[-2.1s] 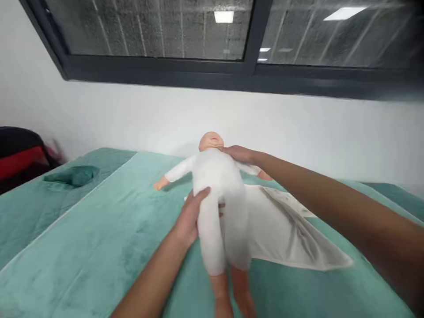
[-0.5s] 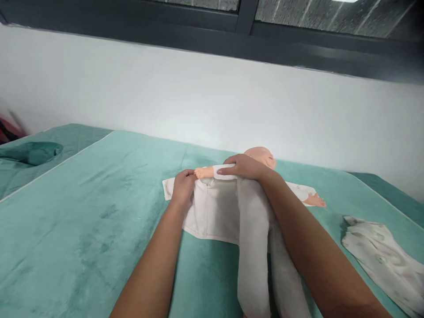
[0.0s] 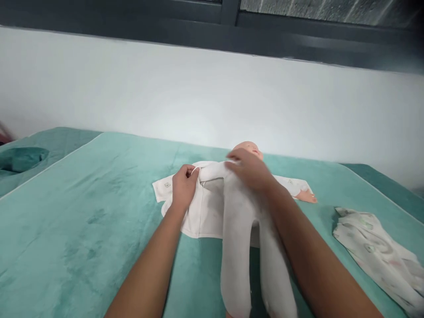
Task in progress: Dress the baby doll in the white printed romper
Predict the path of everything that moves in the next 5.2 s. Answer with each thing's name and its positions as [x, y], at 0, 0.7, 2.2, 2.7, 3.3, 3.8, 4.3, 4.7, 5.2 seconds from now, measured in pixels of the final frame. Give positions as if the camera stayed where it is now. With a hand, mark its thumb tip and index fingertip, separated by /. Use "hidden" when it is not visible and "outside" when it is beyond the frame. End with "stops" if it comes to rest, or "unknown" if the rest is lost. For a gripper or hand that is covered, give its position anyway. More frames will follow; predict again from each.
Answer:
baby doll: [248, 201] [249, 197] hidden [240, 200] [240, 202] [233, 200] [226, 195] [235, 199] [235, 199]
white printed baby top: [209, 208] [218, 212] [258, 216] [244, 205] [267, 207] [256, 208] [274, 204] [257, 194] [238, 197]
left hand: [199, 169]/[198, 172] [205, 174]/[205, 178] [231, 175]/[234, 173] [222, 170]/[226, 168] [261, 183]/[263, 179] [252, 166]/[258, 163] [253, 173]/[254, 162] [245, 156]/[251, 157] [203, 184]/[203, 186]
right hand: [229, 162]/[227, 159] [265, 173]/[269, 170] unknown

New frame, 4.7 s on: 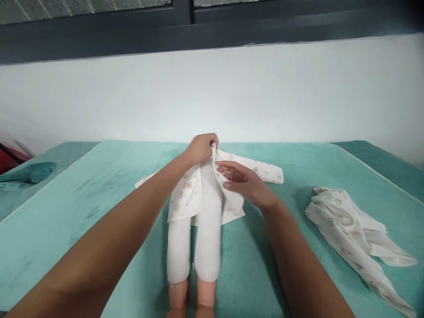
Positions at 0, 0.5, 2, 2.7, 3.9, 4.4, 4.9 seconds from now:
white printed baby top: [212, 184] [200, 187] [195, 198] stops
white printed baby pants: [350, 231] [350, 231] [206, 226] [151, 248] [172, 230] [167, 247] [197, 238]
left hand: [211, 150]/[217, 150] [175, 180]/[176, 181] [166, 251]/[172, 220] unknown
right hand: [225, 185]/[218, 166] [213, 186]/[214, 188] [191, 263]/[197, 212] unknown

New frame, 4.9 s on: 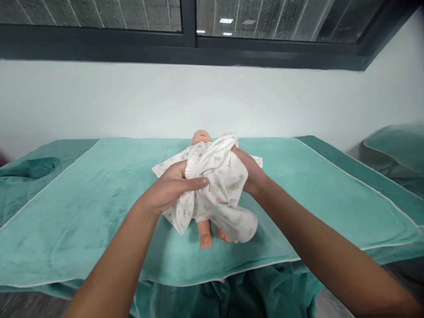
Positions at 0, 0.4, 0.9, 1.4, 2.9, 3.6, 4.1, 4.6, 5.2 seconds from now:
baby doll: [202, 140] [202, 140] [202, 140] [202, 140] [221, 172] [211, 159] stops
white printed baby pants: [215, 185] [211, 195] [209, 199] [222, 249] [219, 207] [211, 202] [214, 188] stops
left hand: [211, 179]/[213, 168] [210, 169]/[210, 164] [208, 170]/[205, 161] [227, 230]/[229, 231] [222, 198]/[229, 186] [211, 187]/[210, 185] [214, 157]/[211, 160] [213, 153]/[210, 161] [213, 169]/[212, 170]

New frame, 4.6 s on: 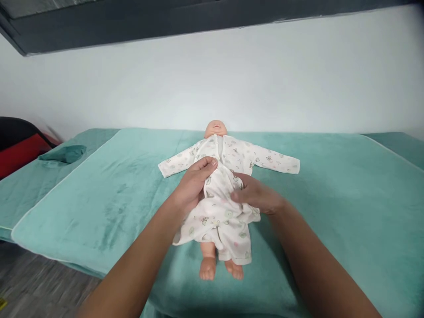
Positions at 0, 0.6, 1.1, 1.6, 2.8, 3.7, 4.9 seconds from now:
white printed baby pants: [220, 215] [217, 215] [218, 223] [217, 230] [212, 270] [207, 261] [201, 244]
left hand: [222, 161]/[217, 170] [218, 188]/[219, 185] [220, 207]/[224, 201] [220, 196]/[222, 194] [186, 267]/[191, 270] [187, 268]/[190, 257] [176, 230]/[178, 220]
right hand: [225, 200]/[212, 186] [227, 193]/[214, 186] [225, 200]/[216, 187] [225, 210]/[215, 200] [216, 225]/[214, 227] [215, 224]/[211, 223] [202, 217]/[204, 216]

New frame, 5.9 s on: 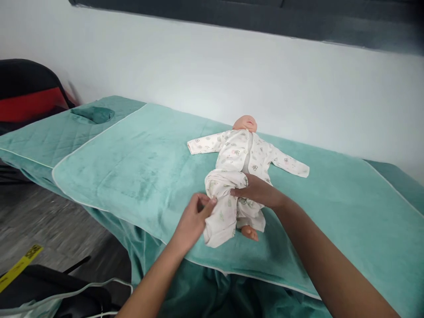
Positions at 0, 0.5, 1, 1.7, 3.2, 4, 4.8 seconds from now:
white printed baby top: [244, 153] [244, 153] [244, 153] [244, 153] [244, 153] [246, 148] [265, 162]
white printed baby pants: [229, 205] [229, 209] [231, 204] [229, 207] [230, 200] [236, 199] [236, 199]
left hand: [215, 198]/[212, 203] [219, 232]/[212, 227] [223, 226]/[215, 197] [209, 218]/[212, 206] [208, 176]/[213, 175] [232, 172]/[232, 160] [192, 153]/[194, 151]
right hand: [230, 193]/[223, 180] [232, 189]/[225, 182] [230, 193]/[223, 178] [231, 190]/[224, 180] [236, 184]/[235, 182] [253, 175]/[249, 168] [303, 178]/[306, 177]

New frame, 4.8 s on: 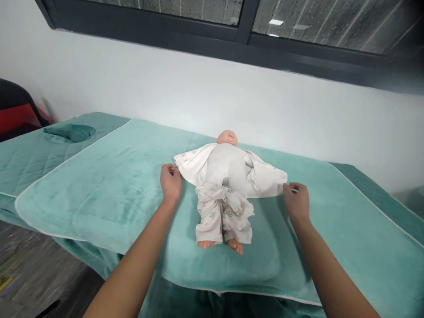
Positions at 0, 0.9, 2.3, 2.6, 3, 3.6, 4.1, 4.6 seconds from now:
baby doll: [227, 175] [227, 175] [227, 164] [227, 166] [228, 167] [225, 165] stops
white printed baby top: [248, 172] [250, 162] stops
white printed baby pants: [224, 212] [223, 207] [227, 193] [228, 195] [230, 197] [227, 196] stops
left hand: [179, 169]/[181, 167] [207, 178]/[206, 180] [212, 168]/[212, 165] [212, 164]/[209, 163] [211, 164]/[210, 160] [210, 155]/[209, 158] [210, 147]/[210, 149] [208, 154]/[212, 153]
right hand: [282, 185]/[285, 184] [244, 194]/[247, 195] [243, 168]/[242, 170] [241, 167]/[246, 167] [242, 167]/[243, 162] [238, 158]/[242, 161] [235, 149]/[239, 151] [238, 155]/[238, 153]

